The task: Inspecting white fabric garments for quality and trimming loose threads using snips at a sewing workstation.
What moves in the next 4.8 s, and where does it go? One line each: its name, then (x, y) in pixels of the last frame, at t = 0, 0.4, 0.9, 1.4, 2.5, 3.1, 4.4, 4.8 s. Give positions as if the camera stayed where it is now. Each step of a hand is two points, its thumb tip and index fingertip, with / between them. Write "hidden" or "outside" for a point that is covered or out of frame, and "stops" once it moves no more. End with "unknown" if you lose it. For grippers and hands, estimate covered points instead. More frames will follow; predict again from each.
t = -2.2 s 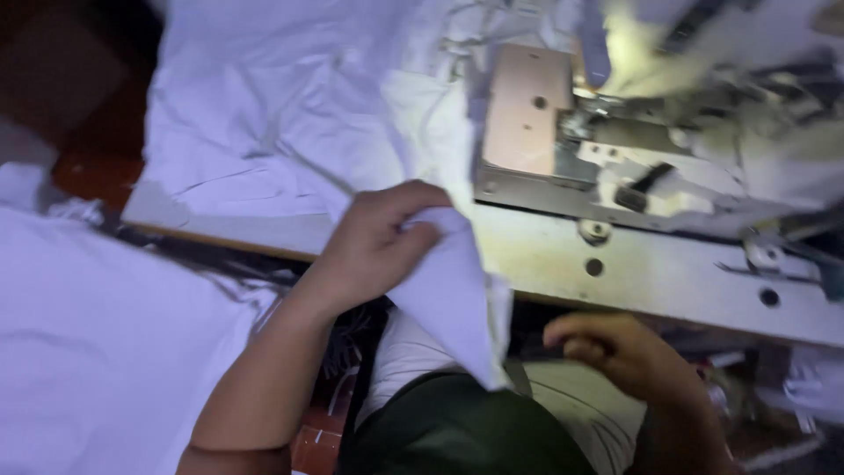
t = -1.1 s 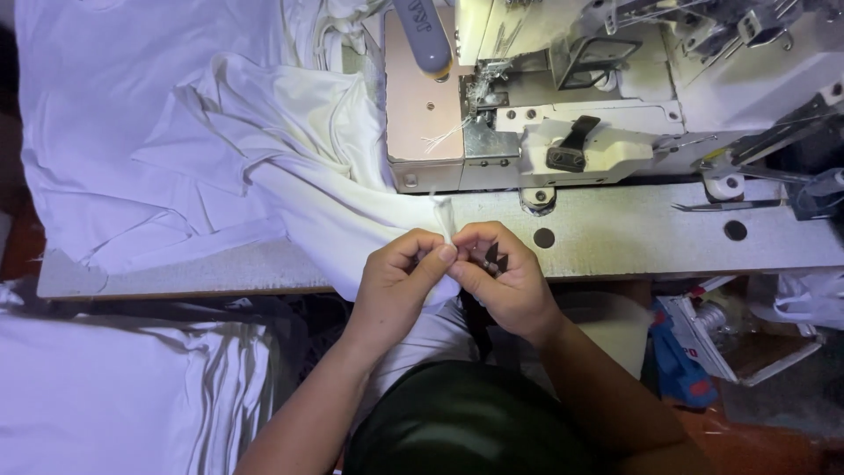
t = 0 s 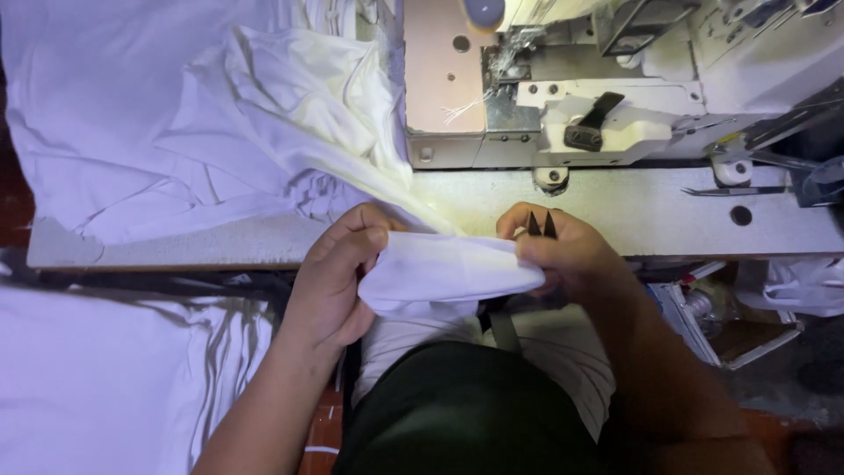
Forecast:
white T-shirt: (343, 158) (351, 192) (338, 177) (330, 155) (380, 197) (429, 151) (421, 119) (392, 157)
black thread snips: (541, 235) (554, 270) (542, 249) (521, 251) (529, 241) (531, 190) (538, 211) (505, 260)
left hand: (385, 232)/(383, 242) (396, 311)/(404, 281) (382, 286)/(388, 279) (368, 281)/(388, 257) (444, 70)/(429, 88) (491, 6)/(490, 9) (450, 225)/(427, 195) (442, 293)/(426, 284)
right hand: (511, 249)/(499, 237) (518, 268)/(505, 268) (513, 250)/(498, 242) (479, 249)/(465, 231) (507, 216)/(497, 223) (515, 163)/(503, 178) (515, 196)/(520, 190) (485, 243)/(499, 247)

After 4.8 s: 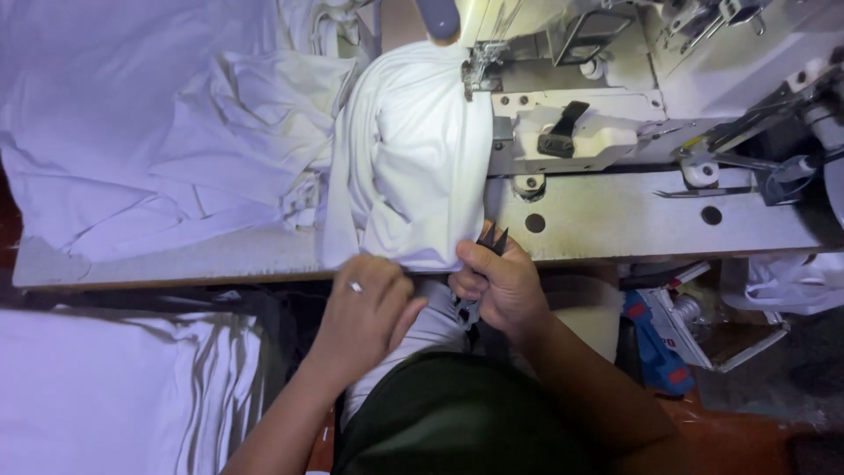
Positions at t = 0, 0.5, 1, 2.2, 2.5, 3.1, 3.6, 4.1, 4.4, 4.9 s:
white T-shirt: (369, 165) (377, 190) (382, 206) (353, 201) (353, 225) (353, 189) (388, 196) (409, 222) (406, 199) (399, 139)
black thread snips: (483, 261) (489, 303) (486, 344) (494, 324) (557, 168) (540, 227) (530, 366) (535, 399) (531, 323) (528, 213)
left hand: (422, 294)/(405, 287) (433, 367)/(434, 362) (441, 390)/(446, 379) (328, 213)/(330, 207) (337, 142)/(356, 155) (417, 295)/(468, 299) (348, 166)/(340, 139) (436, 155)/(423, 152) (444, 107)/(419, 88) (431, 39)/(415, 14)
right hand: (463, 245)/(477, 250) (462, 294)/(476, 293) (462, 334)/(463, 334) (473, 294)/(458, 299) (532, 155)/(516, 136) (502, 214)/(474, 213) (504, 342)/(487, 332) (504, 368)/(489, 353) (506, 299)/(487, 287) (506, 193)/(487, 182)

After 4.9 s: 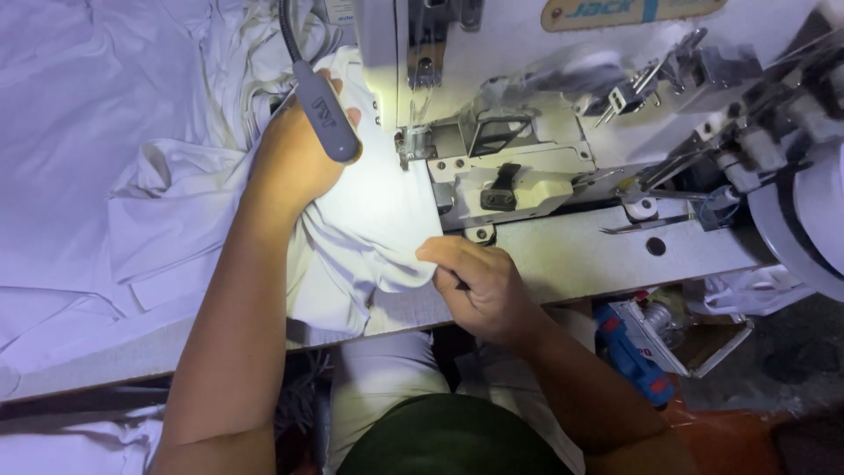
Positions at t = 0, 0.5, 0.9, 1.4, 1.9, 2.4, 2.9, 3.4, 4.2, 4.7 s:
white T-shirt: (330, 218) (302, 202) (271, 204) (250, 229) (279, 240) (187, 225) (323, 289) (307, 222) (265, 225) (313, 269)
black thread snips: (462, 282) (455, 227) (444, 230) (444, 228) (436, 217) (432, 212) (462, 421) (449, 302) (436, 236) (439, 384)
left hand: (353, 115)/(337, 89) (132, 191)/(122, 163) (315, 261)/(316, 245) (227, 288)/(259, 285) (236, 236)/(239, 219) (343, 304)/(301, 359) (379, 247)/(376, 234) (318, 131)/(330, 121) (213, 330)/(225, 309) (392, 453)/(409, 433)
right hand: (438, 264)/(417, 257) (433, 218)/(410, 208) (413, 216)/(401, 211) (412, 212)/(399, 214) (414, 214)/(400, 219) (410, 228)/(393, 240) (433, 403)/(418, 389) (417, 289)/(405, 287) (414, 225)/(392, 213) (411, 374)/(407, 365)

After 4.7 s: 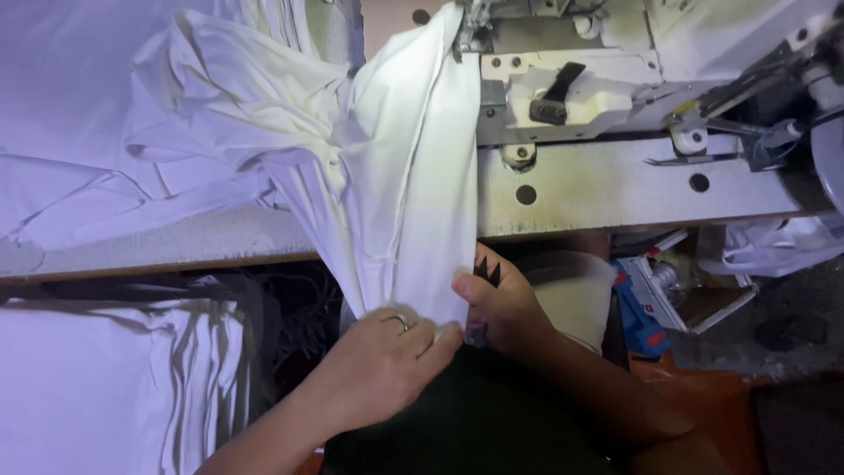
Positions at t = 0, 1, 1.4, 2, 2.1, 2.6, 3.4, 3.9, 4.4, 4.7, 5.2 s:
white T-shirt: (363, 158) (341, 159) (345, 150) (271, 96) (305, 135) (362, 161) (394, 165) (379, 101) (328, 99) (317, 99) (310, 123)
black thread snips: (483, 290) (463, 305) (535, 121) (501, 123) (521, 218) (520, 346) (531, 299) (520, 195) (499, 151) (501, 152) (496, 143)
left hand: (437, 347)/(455, 329) (411, 288)/(417, 283) (297, 80)/(320, 80) (421, 186)/(440, 189) (458, 267)/(452, 300) (323, 134)/(276, 56) (442, 68)/(413, 59) (364, 37)/(341, 42) (246, 146)/(276, 126) (266, 169)/(273, 168) (118, 198)/(147, 174)
right hand: (455, 278)/(449, 272) (438, 288)/(428, 291) (510, 111)/(487, 83) (472, 130)/(448, 138) (485, 202)/(459, 215) (483, 322)/(468, 311) (500, 279)/(484, 266) (494, 173)/(475, 166) (476, 141)/(456, 131) (475, 142)/(463, 140) (471, 142)/(461, 140)

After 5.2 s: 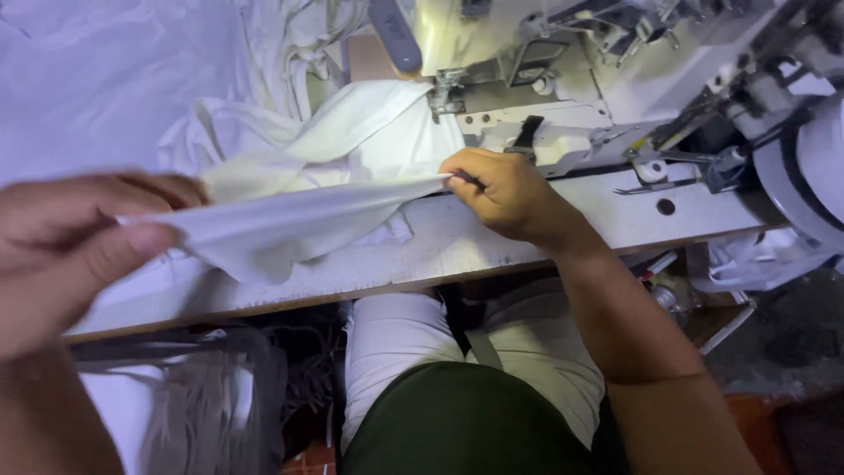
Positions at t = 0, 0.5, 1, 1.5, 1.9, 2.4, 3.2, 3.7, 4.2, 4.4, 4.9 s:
white T-shirt: (316, 178) (359, 217) (376, 231) (376, 198) (355, 151) (347, 138) (307, 164) (327, 179) (366, 235) (367, 218) (324, 144)
black thread snips: (472, 182) (488, 357) (505, 375) (498, 310) (484, 224) (473, 168) (464, 159) (470, 267) (486, 383) (488, 345) (487, 235)
left hand: (169, 247)/(191, 227) (369, 199)/(342, 175) (412, 154)/(397, 173) (401, 110)/(388, 115) (369, 60)/(381, 52) (334, 163)/(329, 171) (255, 232)/(272, 226) (365, 302)/(398, 291) (411, 147)/(402, 175) (411, 126)/(406, 152) (385, 73)/(400, 64)
right hand: (451, 183)/(443, 182) (475, 336)/(453, 337) (484, 354)/(463, 349) (476, 296)/(456, 287) (463, 214)/(444, 205) (445, 159)/(431, 156) (438, 165)/(433, 172) (430, 275)/(424, 279) (461, 360)/(456, 359) (467, 321)/(453, 316) (459, 222)/(448, 213)

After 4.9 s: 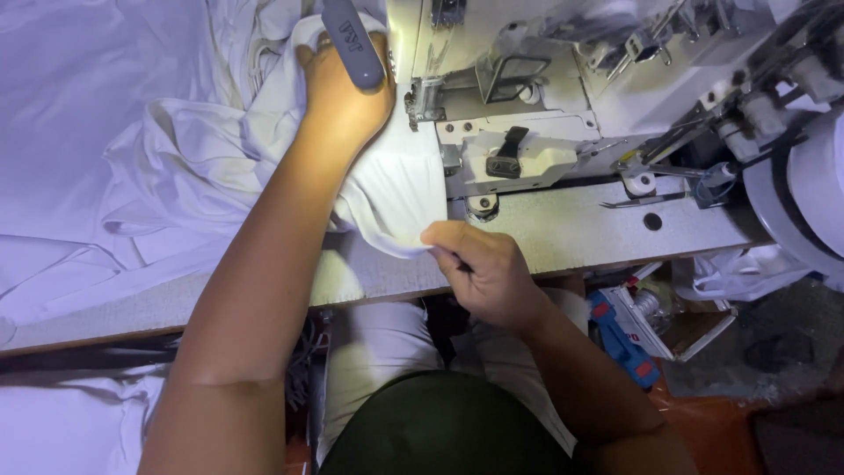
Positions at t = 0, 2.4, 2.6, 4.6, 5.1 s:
white T-shirt: (290, 158) (283, 134) (287, 143) (210, 283) hidden
black thread snips: (462, 265) hidden (769, 239) (553, 250) hidden
left hand: (362, 79)/(379, 69) (385, 120)/(382, 92) (378, 120)/(372, 115) unknown

